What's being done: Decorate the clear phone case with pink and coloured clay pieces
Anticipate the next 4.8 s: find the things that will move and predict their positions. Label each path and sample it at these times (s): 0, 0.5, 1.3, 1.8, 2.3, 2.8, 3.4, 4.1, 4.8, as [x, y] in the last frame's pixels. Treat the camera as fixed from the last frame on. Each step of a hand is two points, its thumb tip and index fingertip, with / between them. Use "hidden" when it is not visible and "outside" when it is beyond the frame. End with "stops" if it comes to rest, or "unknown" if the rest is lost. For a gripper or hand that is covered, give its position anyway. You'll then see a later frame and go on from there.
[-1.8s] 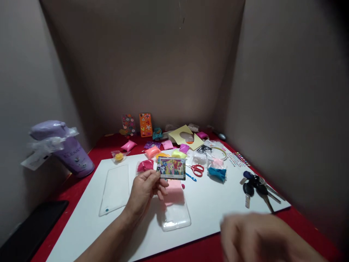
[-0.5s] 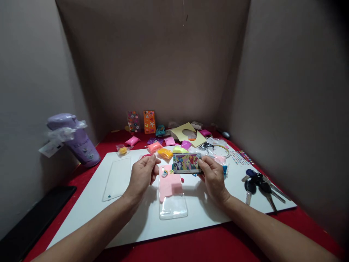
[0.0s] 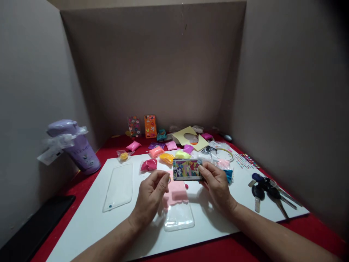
colourful cartoon pony card: [188, 170] [185, 173] [183, 175] stops
left hand: [168, 176]/[170, 180] [172, 176]/[172, 185] [172, 177]/[169, 188] stops

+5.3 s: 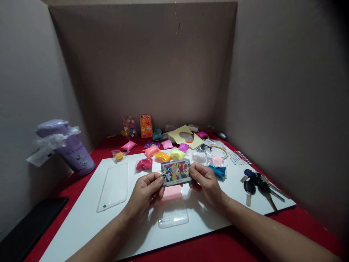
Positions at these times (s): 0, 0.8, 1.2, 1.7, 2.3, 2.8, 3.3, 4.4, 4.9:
left hand: [164, 176]/[161, 186] [166, 177]/[164, 182] [166, 177]/[164, 185] [165, 176]/[164, 183] [165, 177]/[163, 184] [164, 176]/[162, 184] [164, 176]/[161, 184] [165, 176]/[165, 182] [158, 169]/[163, 177]

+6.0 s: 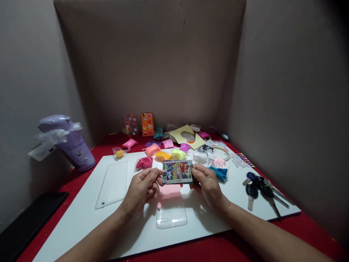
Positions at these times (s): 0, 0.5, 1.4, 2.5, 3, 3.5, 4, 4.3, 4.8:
colourful cartoon pony card: [177, 172] [177, 173] [177, 173] [175, 172] [174, 171] [174, 172] [175, 172] [176, 170] [170, 165]
left hand: [158, 169]/[162, 174] [163, 174]/[162, 181] [165, 177]/[164, 181] [164, 175]/[164, 178] [164, 175]/[162, 179] [164, 176]/[163, 180] [164, 175]/[163, 180] [162, 171]/[161, 179] [160, 171]/[158, 181]

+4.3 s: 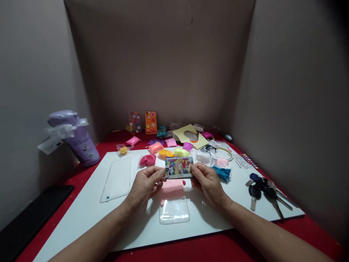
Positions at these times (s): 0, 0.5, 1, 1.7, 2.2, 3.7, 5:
colourful cartoon pony card: [179, 167] [174, 163] [176, 167] [177, 165] [178, 164] [175, 168] [168, 160]
right hand: [191, 165]/[195, 182] [191, 166]/[189, 177] [189, 169]/[193, 183] [190, 167]/[194, 182] [190, 166]/[194, 180] [189, 169]/[193, 184] unknown

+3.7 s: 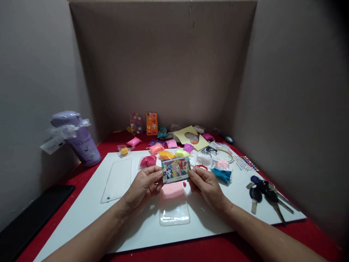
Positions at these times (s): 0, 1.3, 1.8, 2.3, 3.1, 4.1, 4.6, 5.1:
colourful cartoon pony card: [176, 170] [169, 162] [165, 160] [164, 159] [157, 153] [156, 160] stops
small bag of white clay: [204, 159] [204, 159] [204, 159] [204, 159] [204, 159] [204, 159] [195, 153] [197, 148]
left hand: [165, 171]/[163, 176] [161, 166]/[161, 172] [158, 165]/[158, 172] [157, 165]/[157, 172] [151, 160]/[150, 166] [150, 163]/[147, 163] [150, 165]/[148, 166] [148, 162]/[148, 163]

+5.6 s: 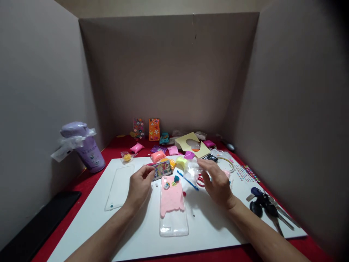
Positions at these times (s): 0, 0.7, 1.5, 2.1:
small bag of white clay: [193, 170] [187, 178] [182, 178] [183, 178]
left hand: [155, 170]/[156, 171] [179, 184]/[185, 179] [172, 184]/[179, 183] [173, 184]/[182, 177]
right hand: [204, 170]/[197, 163] [197, 181]/[190, 177] [198, 187]/[195, 188] [197, 185]/[193, 188]

